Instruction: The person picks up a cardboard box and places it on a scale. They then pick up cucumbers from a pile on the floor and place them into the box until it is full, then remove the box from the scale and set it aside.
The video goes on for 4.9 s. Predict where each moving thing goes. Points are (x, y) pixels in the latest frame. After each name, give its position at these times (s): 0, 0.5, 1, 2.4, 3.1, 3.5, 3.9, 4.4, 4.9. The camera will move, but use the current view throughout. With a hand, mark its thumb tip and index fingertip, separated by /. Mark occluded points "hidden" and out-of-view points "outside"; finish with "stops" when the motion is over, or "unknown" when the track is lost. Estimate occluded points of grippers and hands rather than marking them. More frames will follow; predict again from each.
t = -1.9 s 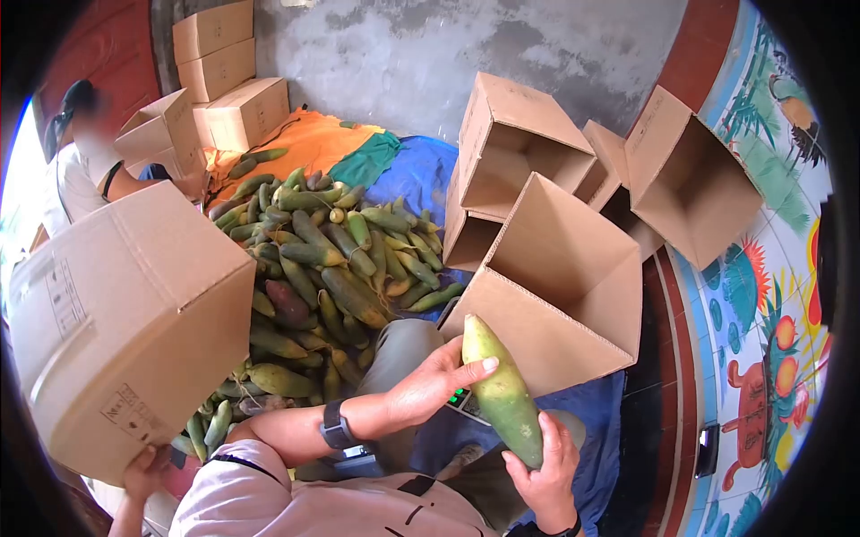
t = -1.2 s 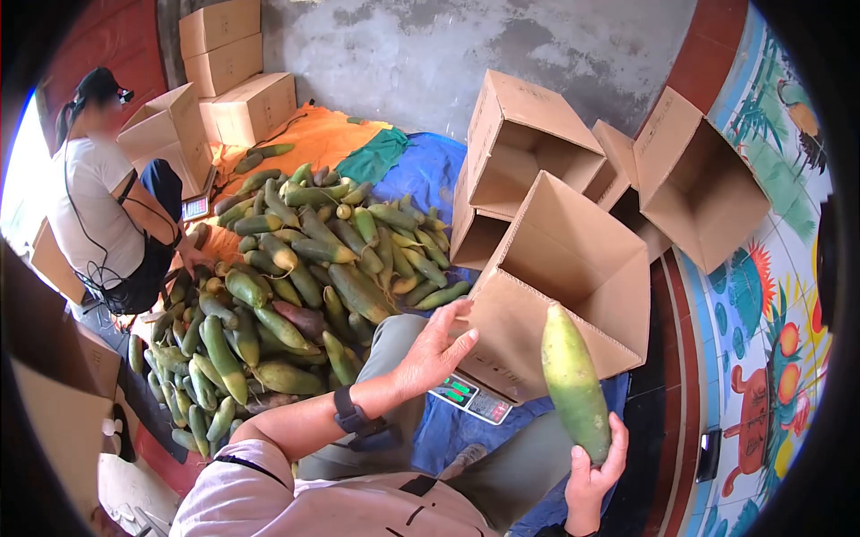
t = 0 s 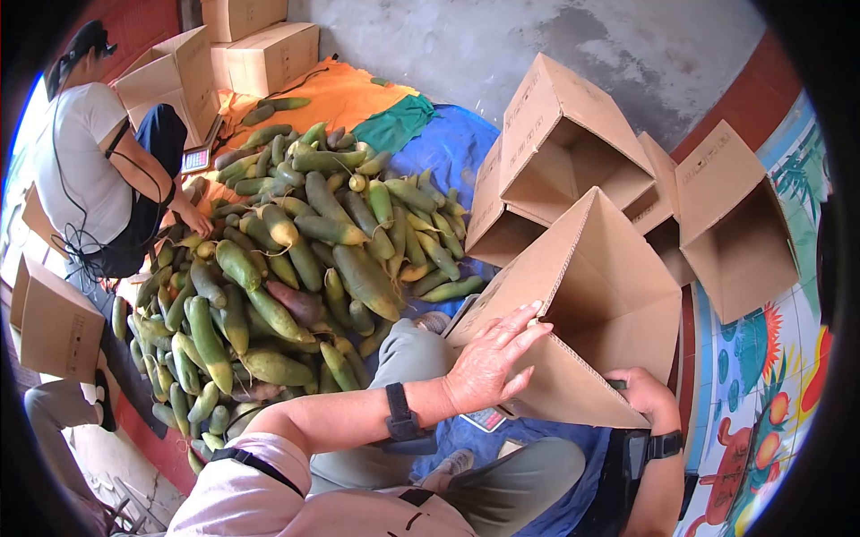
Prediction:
light green cucumber: (339, 367) (339, 367) (339, 367) (344, 381) (505, 486) (610, 432) (630, 378) (614, 378) hidden
left hand: (528, 368)/(546, 325) (526, 369)/(552, 326) (375, 347)/(370, 311) (330, 380)/(320, 381) (462, 479)/(459, 458) (458, 411)/(469, 406) (366, 370)/(360, 375) (335, 384)/(329, 386) (352, 379)/(345, 378)
right hand: (608, 395)/(604, 383) (616, 400)/(617, 394) (616, 455)/(629, 439) (567, 461)/(574, 449) (535, 498)/(567, 470) (622, 474)/(660, 446) (650, 396)/(666, 370) (618, 385)/(618, 370) (628, 410)/(634, 395)

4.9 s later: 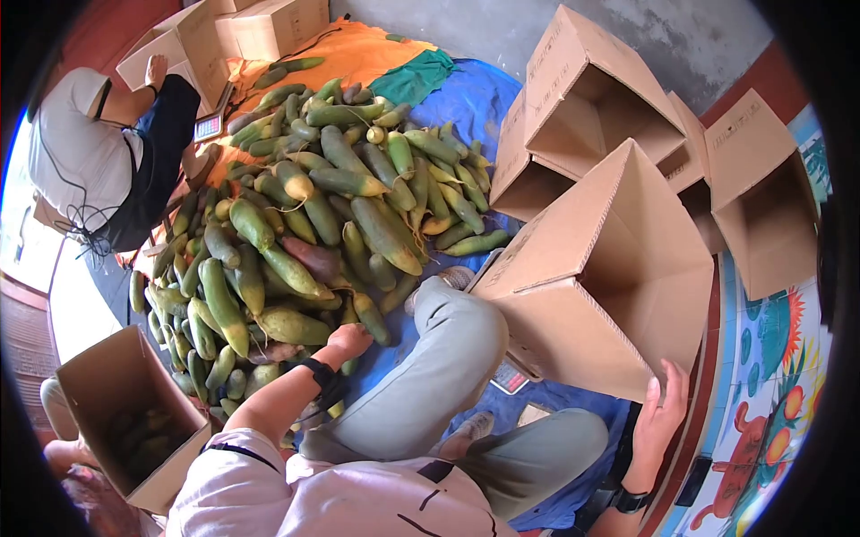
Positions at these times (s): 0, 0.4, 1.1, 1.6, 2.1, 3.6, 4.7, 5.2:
thick dark green cucumber with yellow tip: hidden hidden hidden hidden hidden hidden (357, 285) (361, 253)
left hand: (371, 337)/(364, 336) (385, 326)/(377, 324) (362, 307)/(360, 291) (356, 311)/(353, 306) (354, 300)/(354, 294) (389, 276)/(372, 251) (349, 277)/(327, 272) (295, 234)/(297, 241)
right hand: (659, 381)/(666, 365) (650, 425)/(668, 410) (600, 429)/(611, 416) (599, 425)/(610, 412) (598, 429)/(609, 417) (597, 423)/(606, 411) (594, 435)/(601, 426) (616, 445)/(624, 434)

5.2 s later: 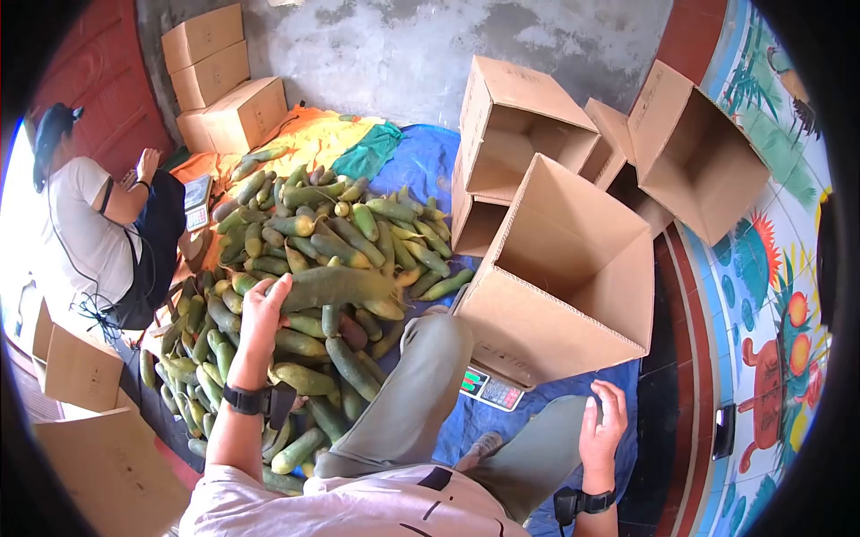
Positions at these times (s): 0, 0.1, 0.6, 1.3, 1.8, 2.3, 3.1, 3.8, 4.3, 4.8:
thick dark green cucumber with yellow tip: (336, 287) (346, 274) (486, 369) (598, 303) hidden hidden hidden hidden hidden hidden
slender green cucumber: (331, 314) (331, 314) (331, 314) (331, 314) (331, 314) (331, 314) (330, 290) (377, 283) (495, 406) (618, 291)
left hand: (287, 277)/(289, 286) (282, 269)/(290, 276) (424, 321)/(442, 327) (504, 340)/(511, 284) (502, 340)/(513, 291) (407, 303)/(402, 272) (339, 323)/(323, 321) (362, 320)/(374, 314) (435, 430)/(457, 413) (381, 315)/(387, 310)
right hand: (593, 401)/(596, 389) (592, 399)/(597, 384) (542, 418)/(575, 372) (622, 321)/(633, 293) (608, 300)/(606, 305) (600, 347)/(608, 317) (602, 341)/(608, 326) (615, 337)/(612, 327) (555, 395)/(560, 369) (680, 325)/(679, 311)

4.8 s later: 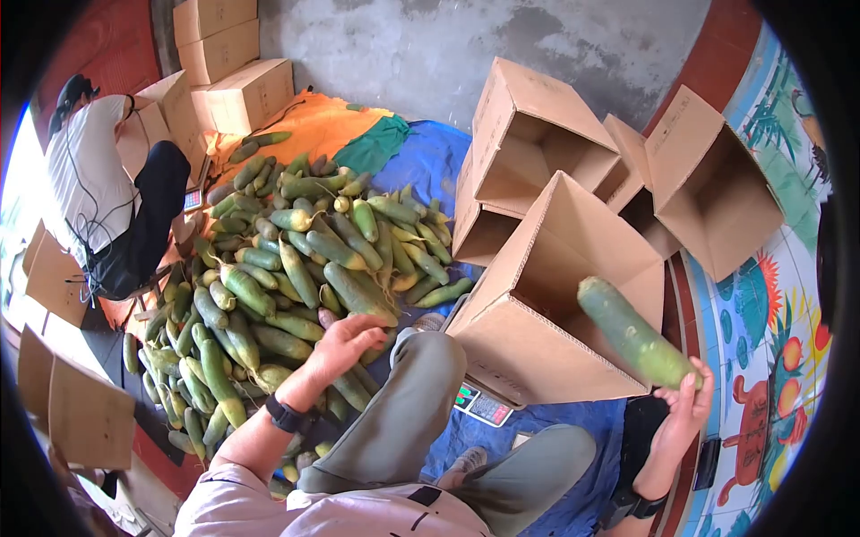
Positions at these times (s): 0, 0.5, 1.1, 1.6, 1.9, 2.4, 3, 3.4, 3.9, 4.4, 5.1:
slender green cucumber: (636, 336) (607, 344) hidden hidden hidden hidden hidden hidden hidden hidden hidden
long dark green cucumber: (349, 387) (349, 387) (349, 387) (349, 387) (356, 391) (373, 422) (466, 357) (550, 487) (525, 474) (628, 341) (588, 341)
left hand: (380, 334)/(385, 328) (336, 353)/(330, 341) (327, 359)/(330, 347) (325, 362)/(331, 350) (327, 396)/(326, 372) (348, 413)/(333, 393) (277, 305)/(292, 280) (461, 422)/(461, 394) (467, 398)/(468, 385) (370, 324)/(384, 329) (341, 360)/(338, 361)
right hand: (689, 374)/(689, 359) (609, 352)/(609, 340) (617, 363)/(618, 355) (635, 402)/(638, 391) (629, 414)/(633, 403) (618, 445)/(621, 436) (611, 437)/(633, 425) (554, 483)/(599, 434) (528, 489)/(564, 449) (639, 428)/(673, 387) (592, 361)/(600, 338)

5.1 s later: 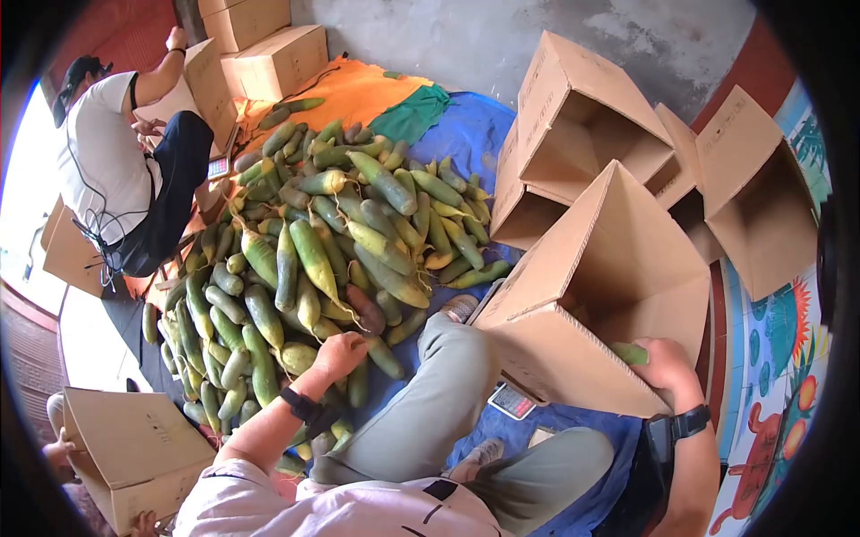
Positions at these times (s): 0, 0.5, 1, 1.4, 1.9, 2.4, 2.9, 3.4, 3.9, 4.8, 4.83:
yellow-green cucumber: (380, 247) (380, 247) (380, 247) (380, 247) (380, 247) (383, 251) (390, 272) (386, 305) (478, 305) (676, 362) (673, 363)
left hand: (365, 345)/(362, 345) (352, 344)/(348, 344) (359, 350)/(356, 348) (369, 342)/(365, 340) (366, 286)/(360, 274) (347, 249)/(359, 222) (370, 296)/(355, 280) (371, 299)/(352, 326) (393, 338)/(389, 359) (559, 362)/(577, 309) (561, 362)/(576, 309)
right hand: (628, 373)/(638, 348) (655, 364)/(654, 352) (658, 425)/(674, 404) (603, 444)/(616, 428) (593, 443)/(605, 428) (593, 441)/(605, 427) (595, 441)/(606, 428) (598, 444)/(608, 432) (619, 462)/(643, 443) (688, 396)/(714, 369) (686, 393)/(711, 365)

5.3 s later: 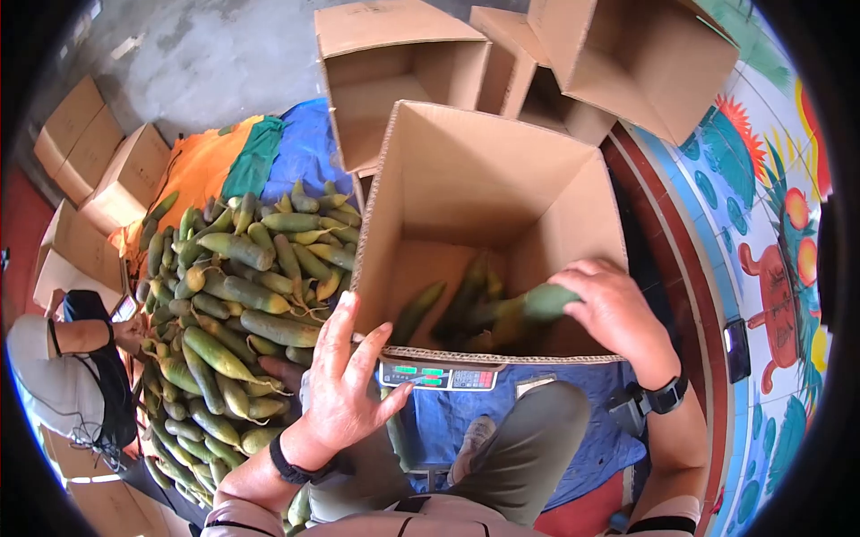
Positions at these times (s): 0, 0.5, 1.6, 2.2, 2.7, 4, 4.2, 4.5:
slender gray-green cucumber: (203, 380) (203, 380) (203, 368) (177, 371) (401, 529) hidden hidden hidden
pale yellowish green cucumber: (232, 396) (232, 396) (232, 396) (232, 396) (232, 396) (230, 398) (220, 399) (188, 417)
left hand: (411, 383)/(380, 327) (387, 386)/(360, 321) (225, 393)/(214, 399) (180, 419)/(194, 406) (335, 532)/(382, 504) (257, 405)/(266, 409) (232, 402)/(244, 411) (191, 417)/(212, 440)
right hand: (576, 308)/(568, 286) (616, 362)/(619, 344) (545, 403)/(547, 391) (551, 413)/(550, 402) (480, 518)/(509, 471) (594, 318)/(593, 309) (609, 350)/(608, 342) (535, 420)/(532, 414)

